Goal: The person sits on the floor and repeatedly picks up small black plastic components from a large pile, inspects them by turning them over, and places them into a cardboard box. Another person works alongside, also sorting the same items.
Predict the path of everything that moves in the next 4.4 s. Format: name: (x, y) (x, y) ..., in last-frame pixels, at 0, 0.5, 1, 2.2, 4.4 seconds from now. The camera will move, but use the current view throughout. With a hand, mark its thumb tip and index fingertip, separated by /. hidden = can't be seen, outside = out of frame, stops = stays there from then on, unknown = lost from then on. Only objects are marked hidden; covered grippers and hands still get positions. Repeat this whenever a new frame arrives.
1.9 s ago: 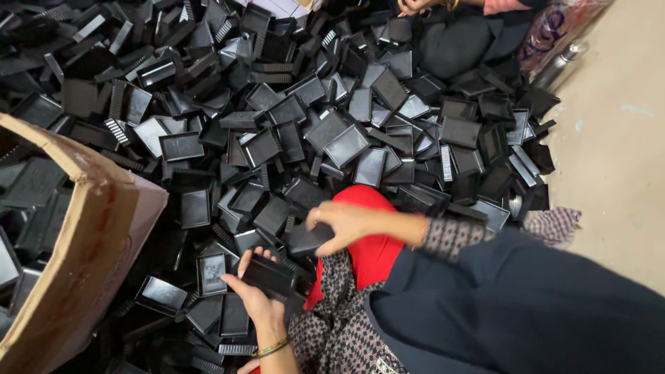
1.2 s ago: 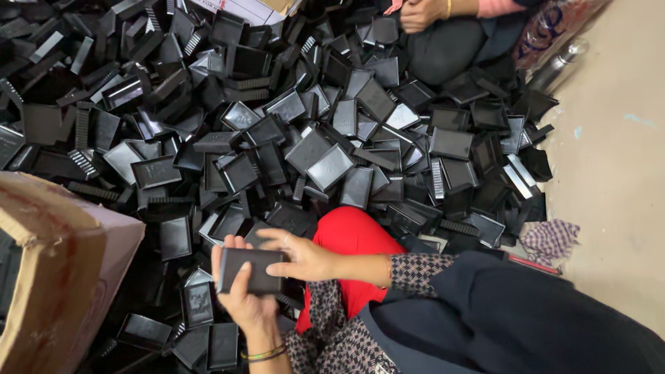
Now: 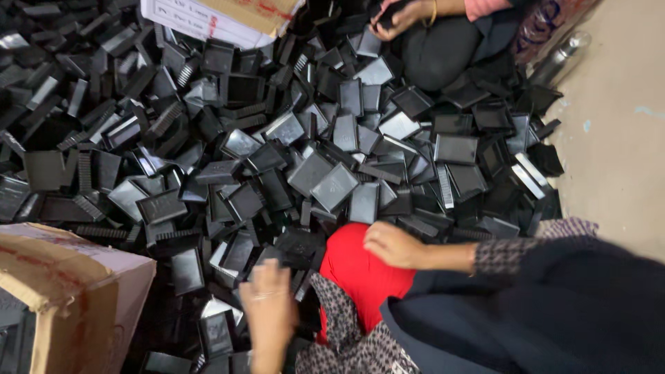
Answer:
left hand: (277, 293)/(274, 263) (320, 285)/(324, 261) (310, 280)/(287, 250) (264, 338)/(262, 318) outside
right hand: (371, 248)/(371, 245) (372, 244)/(369, 261) (335, 238)/(345, 245) (264, 335)/(258, 330) unknown

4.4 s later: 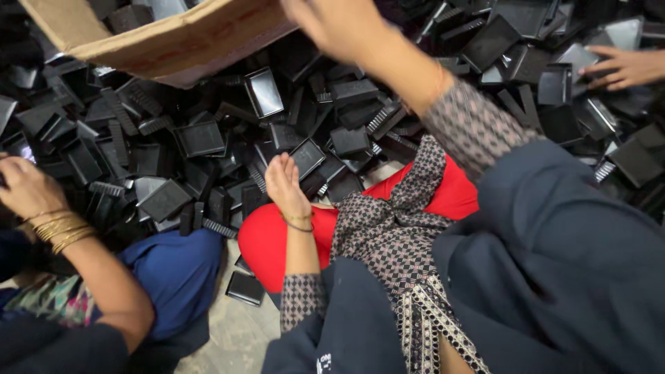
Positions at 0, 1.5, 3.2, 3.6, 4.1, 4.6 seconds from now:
black plastic case tray: hidden hidden hidden hidden (355, 162) (339, 200)
left hand: (272, 161)/(275, 153) (355, 125)/(361, 125) outside (366, 149)/(362, 141) (334, 149)/(342, 117) (330, 171)/(335, 166)

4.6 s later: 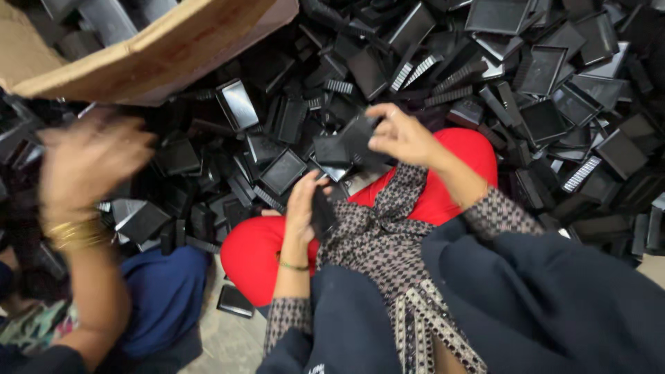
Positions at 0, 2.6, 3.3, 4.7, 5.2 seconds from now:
left hand: (310, 183)/(315, 178) (317, 113)/(268, 82) (301, 172)/(334, 167) unknown

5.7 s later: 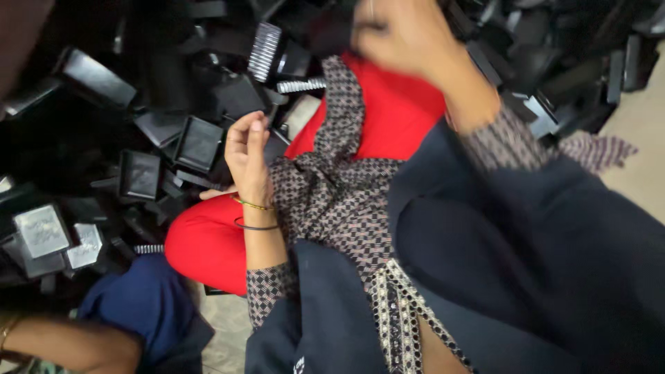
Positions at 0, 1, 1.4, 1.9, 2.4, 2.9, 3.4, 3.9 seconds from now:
black plastic case tray: hidden (196, 153) (260, 150) (253, 150) outside hidden hidden hidden
black plastic case lid: hidden (278, 104) (258, 122) (254, 142) outside hidden hidden hidden
black plastic case tray: hidden hidden hidden hidden hidden outside (206, 104) (223, 110)
left hand: (257, 121)/(259, 112) (186, 148)/(161, 122) (204, 142)/(228, 107) (199, 142)/(228, 115) (102, 185)/(93, 157) (179, 82)/(174, 69) (165, 91)/(171, 64) (183, 84)/(197, 77)

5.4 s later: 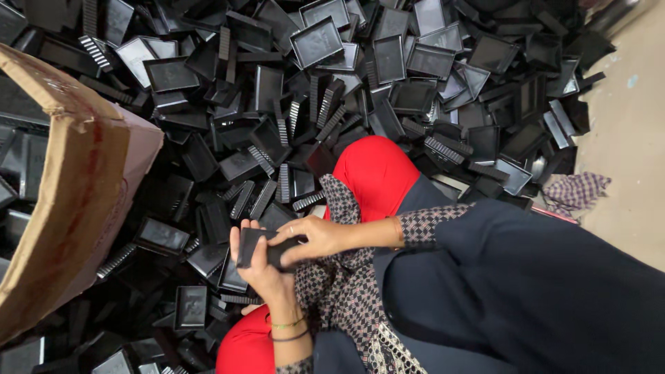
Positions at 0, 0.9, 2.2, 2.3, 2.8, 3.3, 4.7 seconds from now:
black ribbed plastic case: hidden hidden (267, 225) (263, 242) (290, 261) hidden hidden
left hand: (257, 241)/(234, 226) (43, 174)/outside (242, 241)/(258, 221) (223, 269)/(244, 232) (235, 278)/(262, 254) (177, 291)/(187, 269) (253, 221)/(261, 209)
right hand: (288, 262)/(269, 238) (269, 80)/(254, 73) (288, 242)/(264, 218) (282, 251)/(261, 231) (309, 269)/(285, 253) (116, 223)/(115, 210) (267, 212)/(260, 197)

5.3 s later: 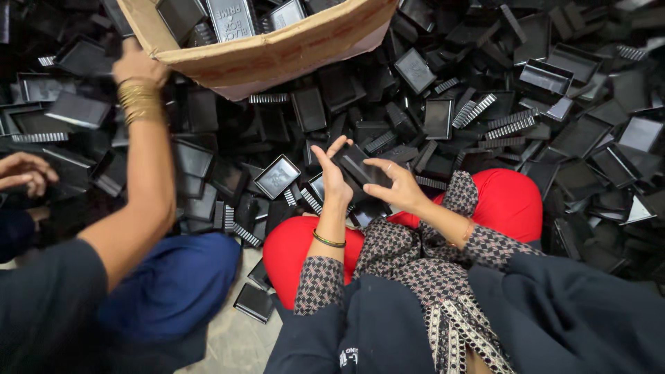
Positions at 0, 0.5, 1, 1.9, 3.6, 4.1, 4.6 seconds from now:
left hand: (315, 147)/(346, 137) (350, 157)/(340, 131) (294, 139)/(310, 133) (353, 147)/(347, 131) (321, 118)/(330, 114) (339, 119)/(343, 117) (328, 136)/(332, 133)
right hand: (369, 187)/(368, 160) (363, 177)/(359, 158) (377, 23)/(386, 23) (361, 157)/(361, 131) (397, 66)/(410, 41) (394, 92)/(401, 76) (381, 93)/(395, 55)

